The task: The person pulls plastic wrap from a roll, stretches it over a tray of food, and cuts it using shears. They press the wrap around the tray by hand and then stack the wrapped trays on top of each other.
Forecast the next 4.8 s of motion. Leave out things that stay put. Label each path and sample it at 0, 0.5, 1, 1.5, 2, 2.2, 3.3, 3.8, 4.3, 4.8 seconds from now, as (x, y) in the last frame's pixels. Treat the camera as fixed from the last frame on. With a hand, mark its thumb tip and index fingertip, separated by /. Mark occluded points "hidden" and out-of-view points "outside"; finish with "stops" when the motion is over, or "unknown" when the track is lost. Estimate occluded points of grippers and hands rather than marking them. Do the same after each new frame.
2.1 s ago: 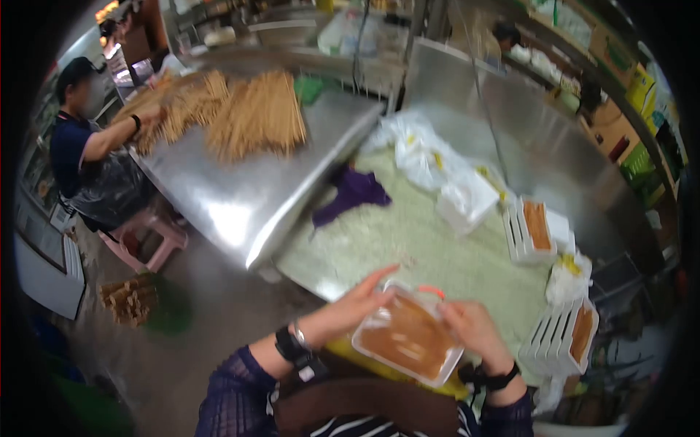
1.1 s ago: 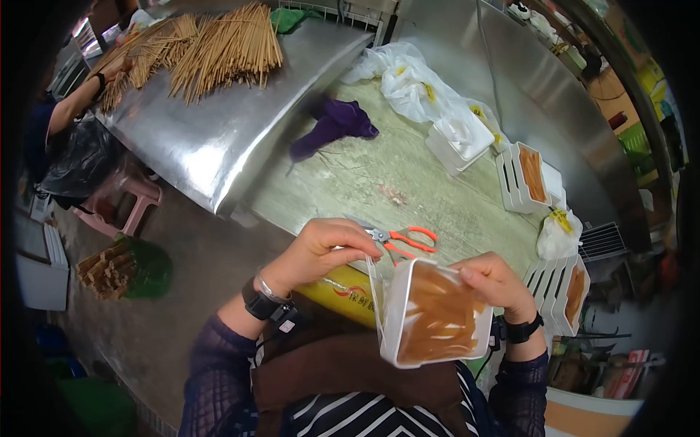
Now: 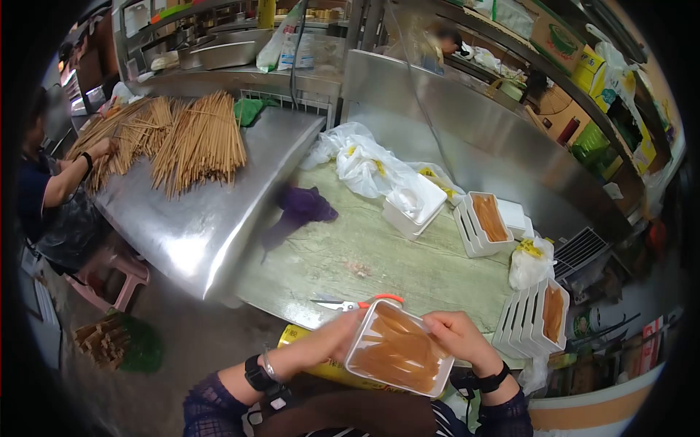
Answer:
white tray of brown food strips: (401, 349) (377, 373) (414, 362) (566, 309) stops
white tray of brown food strips: (488, 217) (488, 217) (488, 217) (488, 217) (488, 217) (488, 217) (479, 238) (387, 304) stops
orange-handled shears: (359, 305) (359, 305) (359, 305) (359, 305) (359, 305) (359, 305) (357, 304) (320, 250) stops
yellow roll of plastic wrap: (345, 368) (345, 368) (345, 368) (345, 368) (345, 368) (345, 368) (345, 368) (345, 368) (398, 359) (379, 361)
left hand: (359, 307)/(380, 316) (370, 324)/(380, 336) (380, 302)/(389, 293) (339, 320)/(342, 316) (340, 321)/(344, 318) (339, 321)/(343, 317) (330, 314)/(335, 305) (292, 276)/(295, 262) (275, 331)/(272, 316) (363, 367)/(371, 354)
right hand: (425, 326)/(419, 328) (397, 344)/(401, 348) (454, 334)/(446, 334) (582, 322)/(578, 317) (577, 317)/(571, 317) (581, 313)/(575, 319) (492, 273)/(497, 260) (420, 327)/(424, 304) (427, 386)/(437, 371) (417, 397)/(418, 392)

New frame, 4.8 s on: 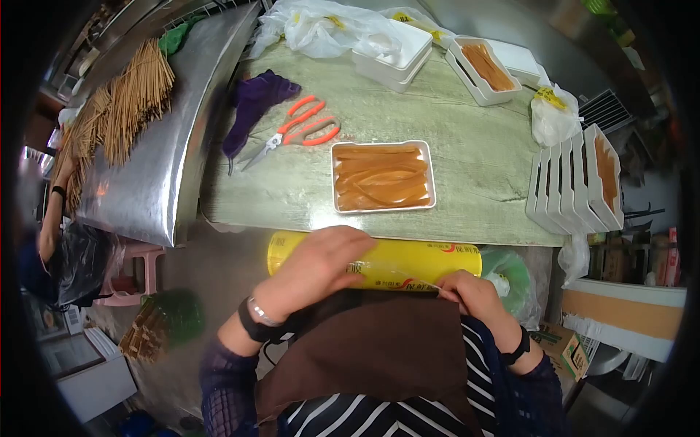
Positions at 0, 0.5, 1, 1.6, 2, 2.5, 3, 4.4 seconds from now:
white tray of brown food strips: (383, 177) (383, 177) (383, 177) (383, 177) (390, 210) (389, 213) (393, 213) (386, 300)
yellow roll of plastic wrap: (374, 263) (382, 264) (393, 271) (388, 256) stops
left hand: (364, 270)/(369, 250) (332, 272)/(324, 259) (295, 270)/(286, 268) (327, 130)/(323, 136) (338, 136)/(341, 145) (345, 179)/(352, 180) (344, 187)/(347, 197) (392, 253)/(400, 245)
right hand: (444, 294)/(444, 289) (444, 287)/(449, 280) (495, 264)/(499, 260) (435, 122)/(435, 129) (438, 143)/(435, 147) (440, 185)/(430, 190) (444, 189)/(434, 199) (446, 242)/(434, 265)

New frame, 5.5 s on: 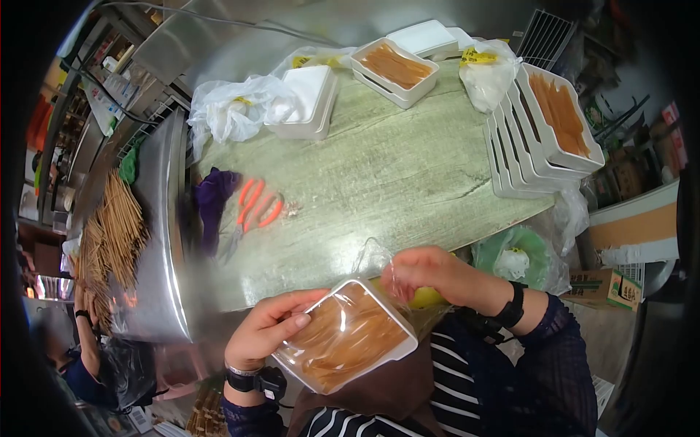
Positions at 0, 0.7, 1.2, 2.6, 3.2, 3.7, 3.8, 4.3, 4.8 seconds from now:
white tray of brown food strips: (343, 336) (349, 340) (344, 350) (350, 310) (351, 316) (347, 316) (347, 316) (340, 325) (338, 331)
left hand: (308, 317)/(323, 294) (317, 321)/(331, 295) (314, 327)/(349, 290) (279, 326)/(253, 308) (238, 290)/(243, 281) (261, 316)/(269, 318) (245, 309)/(254, 310) (267, 291)/(275, 295) (309, 301)/(303, 282)
right hand: (394, 275)/(389, 285) (349, 264)/(351, 269) (340, 322)/(332, 333) (352, 259)/(351, 263) (352, 269)/(350, 267) (349, 270)/(347, 267) (350, 270)/(348, 268) (347, 281)/(342, 276) (339, 286)/(334, 285)

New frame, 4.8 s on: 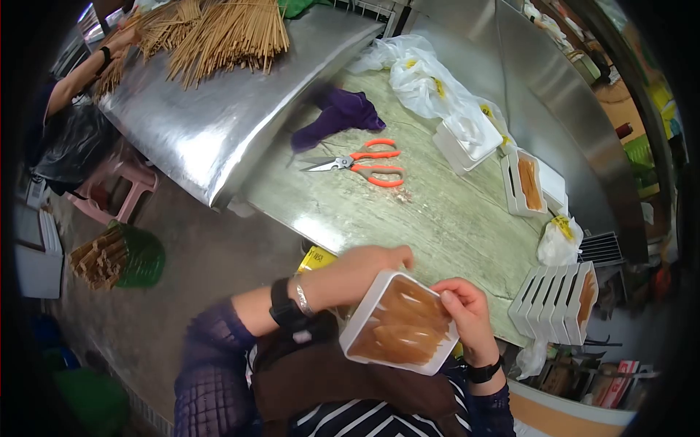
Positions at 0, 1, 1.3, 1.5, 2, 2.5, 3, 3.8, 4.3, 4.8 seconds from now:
white tray of brown food strips: (401, 324) (384, 297) (375, 290) (377, 293) (396, 284) (458, 243) (459, 223) (425, 153) (413, 170) (389, 229)
orange-handled shears: (354, 162) (354, 162) (353, 163) (371, 177) (503, 270) (492, 346) (430, 319) (401, 263) (397, 251) (397, 251)
left hand: (396, 282)/(404, 265) (356, 260)/(367, 262) (351, 264)/(358, 260) (351, 263)/(357, 255) (363, 234)/(374, 239) (439, 177)/(442, 196) (430, 155)/(437, 169) (388, 104)/(419, 122) (387, 128)/(413, 139) (362, 172)/(372, 168)
right hand: (443, 294)/(433, 289) (469, 212)/(460, 201) (385, 174)/(379, 150) (391, 188)/(389, 169) (500, 293)/(505, 267) (494, 371)/(513, 342) (447, 345)/(453, 312) (422, 266)/(425, 248) (473, 263)/(466, 254) (496, 254)/(492, 250)

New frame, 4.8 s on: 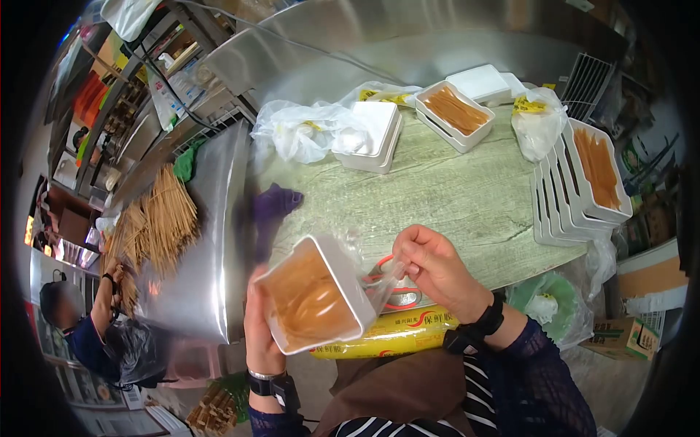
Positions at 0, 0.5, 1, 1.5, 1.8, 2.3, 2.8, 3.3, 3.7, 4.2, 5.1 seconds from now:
white tray of brown food strips: (313, 295) (346, 364) (345, 346) (358, 315) (367, 309) (387, 260) (413, 344) (408, 369) (394, 316) (387, 348) (599, 168)
left hand: (253, 284)/(271, 266) (295, 325)/(305, 320) (290, 311)/(302, 303) (306, 306)/(314, 295) (315, 289)/(325, 271) (319, 316)/(315, 302) (316, 329)/(315, 324) (378, 312)/(385, 310) (326, 305)/(361, 301) (368, 308)/(391, 307) (348, 309)/(349, 304)
right hand: (406, 248)/(401, 248) (376, 327)/(375, 324) (353, 270)/(351, 272) (362, 271)/(376, 265) (367, 273)/(385, 276) (394, 223)/(403, 244) (398, 294)/(402, 298) (393, 321)/(400, 323) (406, 275)/(410, 282) (390, 315)/(397, 314) (646, 184)/(632, 171)

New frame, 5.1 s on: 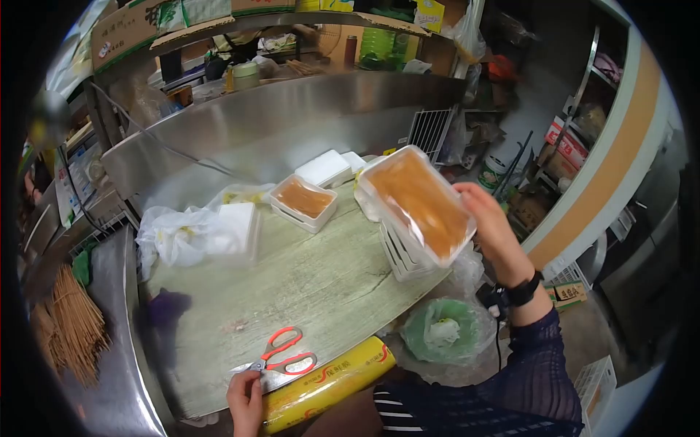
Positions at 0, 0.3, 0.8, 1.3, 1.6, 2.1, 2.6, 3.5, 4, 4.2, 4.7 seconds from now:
white tray of brown food strips: (417, 204) (435, 189) stops
white tray of brown food strips: (303, 199) (303, 199) (303, 199) (301, 199) (302, 196) (278, 310) (269, 335) stops
orange-handled shears: (268, 362) (268, 362) (268, 362) (265, 361) (267, 361) (207, 334) (203, 341) stops
yellow roll of plastic wrap: (326, 385) (326, 385) (326, 385) (326, 385) (326, 385) (326, 385) (316, 389) stops
left hand: (259, 382)/(259, 378) (257, 383)/(257, 379) (258, 383)/(258, 378) (259, 382)/(241, 365) (262, 379)/(250, 366) (202, 361)/(194, 355) (227, 407)/(217, 398) (239, 415)/(233, 410) (313, 402)/(309, 392) (321, 414)/(314, 411) (276, 418)/(267, 412)
right hand: (464, 194)/(449, 192) (471, 187)/(461, 185) (463, 188)/(465, 187) (312, 225)/(313, 213) (310, 219)/(314, 216) (322, 327)/(325, 320) (360, 333)/(356, 325) (359, 368)/(361, 362) (368, 389)/(361, 385) (373, 380)/(366, 377) (372, 368)/(368, 364)

